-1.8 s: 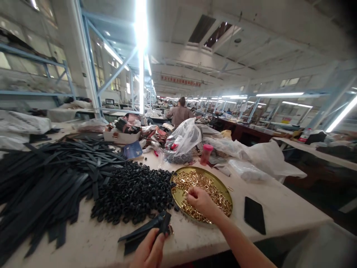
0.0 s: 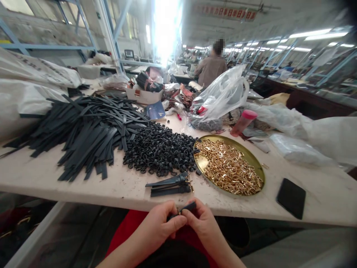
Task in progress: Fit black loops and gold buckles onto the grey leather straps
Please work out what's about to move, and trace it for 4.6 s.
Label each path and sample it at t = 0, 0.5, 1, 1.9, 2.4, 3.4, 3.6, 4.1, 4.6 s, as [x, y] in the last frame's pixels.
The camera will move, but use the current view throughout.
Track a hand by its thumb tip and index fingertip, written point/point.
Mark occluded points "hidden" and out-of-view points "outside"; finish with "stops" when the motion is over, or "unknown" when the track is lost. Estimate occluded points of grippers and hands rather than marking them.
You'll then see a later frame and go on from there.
grey leather strap: [185, 210] [180, 200] [181, 185] [183, 211] [180, 219] [179, 211] [182, 216] [185, 234] [188, 226]
gold buckle: [180, 213] [175, 201] [177, 203] [180, 209] [190, 212] hidden hidden hidden hidden
small black loop: hidden hidden [196, 175] [186, 211] [183, 218] hidden hidden hidden hidden
left hand: [186, 218]/[175, 223] [180, 202]/[179, 209] [183, 185]/[182, 191] [181, 211]/[178, 206] [184, 220]/[179, 220] [180, 216]/[183, 208] [181, 221]/[183, 219] [184, 244]/[180, 255] [186, 234]/[185, 248]
right hand: [182, 212]/[187, 215] [201, 171]/[200, 174] [195, 176]/[195, 175] [195, 199]/[187, 209] [186, 212]/[190, 219] [184, 207]/[184, 213] [186, 212]/[185, 217] [190, 229]/[188, 234] [193, 220]/[191, 225]

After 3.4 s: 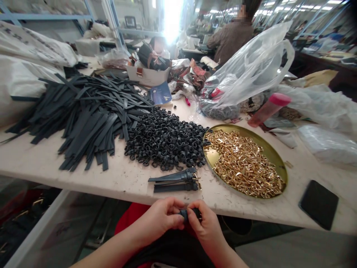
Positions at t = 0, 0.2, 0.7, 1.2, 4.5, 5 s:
grey leather strap: [184, 214] [187, 219] [190, 243] [194, 240] hidden hidden
grey leather strap: hidden hidden hidden hidden [120, 151] [162, 218]
left hand: [184, 222]/[188, 210] [185, 227]/[187, 223] [189, 256]/outside [193, 253]/[191, 267] [121, 158]/[124, 161] [173, 202]/[180, 201]
right hand: [189, 210]/[188, 214] [191, 216]/[190, 220] [196, 238]/[193, 241] [201, 233]/[198, 236] [193, 178]/[192, 173] [188, 176]/[186, 175]

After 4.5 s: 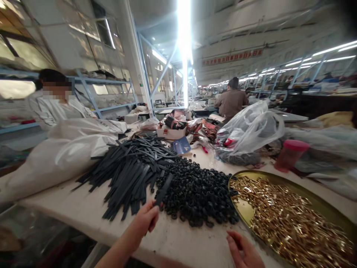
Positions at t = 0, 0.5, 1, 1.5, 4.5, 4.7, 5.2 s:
grey leather strap: [159, 198] outside outside outside hidden [211, 241] [208, 241]
gold buckle: hidden hidden hidden hidden hidden [234, 226] [217, 252]
left hand: [160, 205]/[161, 208] [212, 265]/[220, 267] [203, 247]/[213, 254] [204, 261]/[207, 256] unknown
right hand: [228, 235]/[226, 229] [223, 232]/[220, 230] [221, 227]/[221, 225] [209, 225]/[206, 223] [252, 214]/[252, 216] [235, 222]/[241, 231] [218, 264]/[221, 261]

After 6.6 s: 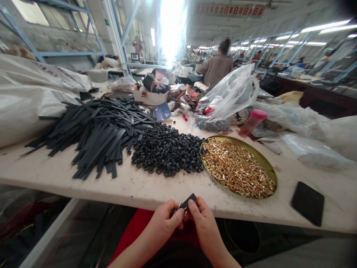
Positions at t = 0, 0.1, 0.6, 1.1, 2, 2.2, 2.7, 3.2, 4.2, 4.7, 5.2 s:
grey leather strap: [185, 205] [187, 206] [188, 210] [186, 201] [182, 184] [182, 193] [185, 206] [184, 201] [180, 210] [179, 210] [181, 198]
gold buckle: [183, 208] [184, 208] [184, 208] [184, 203] hidden hidden hidden hidden hidden hidden [178, 198]
small black loop: hidden hidden hidden hidden [191, 181] [191, 190] [190, 204] [188, 199] [186, 209] [183, 209] [183, 198]
left hand: [185, 210]/[184, 218] [185, 212]/[185, 219] [186, 214]/[181, 221] [186, 205]/[181, 210] [182, 185]/[182, 191] [184, 194]/[184, 202] [185, 209]/[184, 218] [183, 204]/[181, 214] [178, 212]/[179, 222] [178, 212]/[179, 221] [178, 204]/[182, 198]
right hand: [190, 201]/[188, 209] [191, 203]/[190, 210] [187, 212]/[188, 214] [185, 201]/[189, 205] [192, 176]/[191, 183] [191, 186]/[186, 191] [193, 200]/[187, 202] [192, 195]/[187, 194] [189, 206]/[188, 202] [187, 206]/[184, 204] [187, 194]/[185, 194]

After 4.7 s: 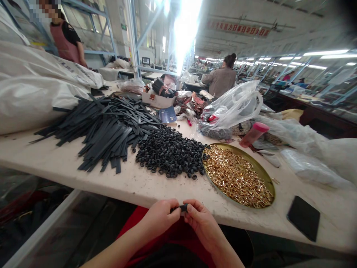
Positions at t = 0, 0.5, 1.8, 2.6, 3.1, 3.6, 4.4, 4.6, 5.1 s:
grey leather strap: [180, 209] [182, 200] [185, 218] [185, 208] [182, 197] [179, 188] [176, 186] stops
gold buckle: hidden [178, 199] hidden hidden hidden hidden [197, 189] stops
small black loop: [184, 208] [184, 198] hidden hidden hidden [189, 189] [193, 187] stops
grey leather strap: hidden hidden hidden hidden hidden hidden [169, 210] [168, 206] [172, 201]
left hand: [179, 211]/[179, 220] [179, 203]/[183, 198] [187, 227]/[190, 221] [184, 208]/[181, 221] [145, 161]/[144, 163] [117, 152]/[115, 153] [178, 201]/[178, 202] [176, 199]/[178, 198] [177, 197]/[181, 196]
right hand: [188, 206]/[185, 204] [188, 194]/[186, 195] [190, 219]/[189, 218] [189, 207]/[186, 209] unknown

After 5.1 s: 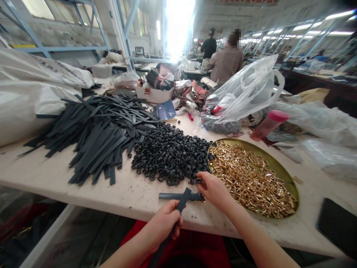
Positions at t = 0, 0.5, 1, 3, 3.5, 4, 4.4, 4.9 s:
grey leather strap: [174, 220] [186, 216] [190, 228] hidden hidden [181, 190] [184, 223] [190, 231]
small black loop: [199, 181] [199, 206] [193, 227] hidden hidden hidden hidden hidden
gold buckle: hidden hidden hidden hidden hidden hidden [192, 213] [185, 232]
left hand: [180, 215]/[184, 212] [186, 220]/[188, 228] [189, 232]/[191, 229] unknown
right hand: [201, 184]/[197, 177] [202, 206]/[196, 203] [196, 225]/[193, 223] unknown

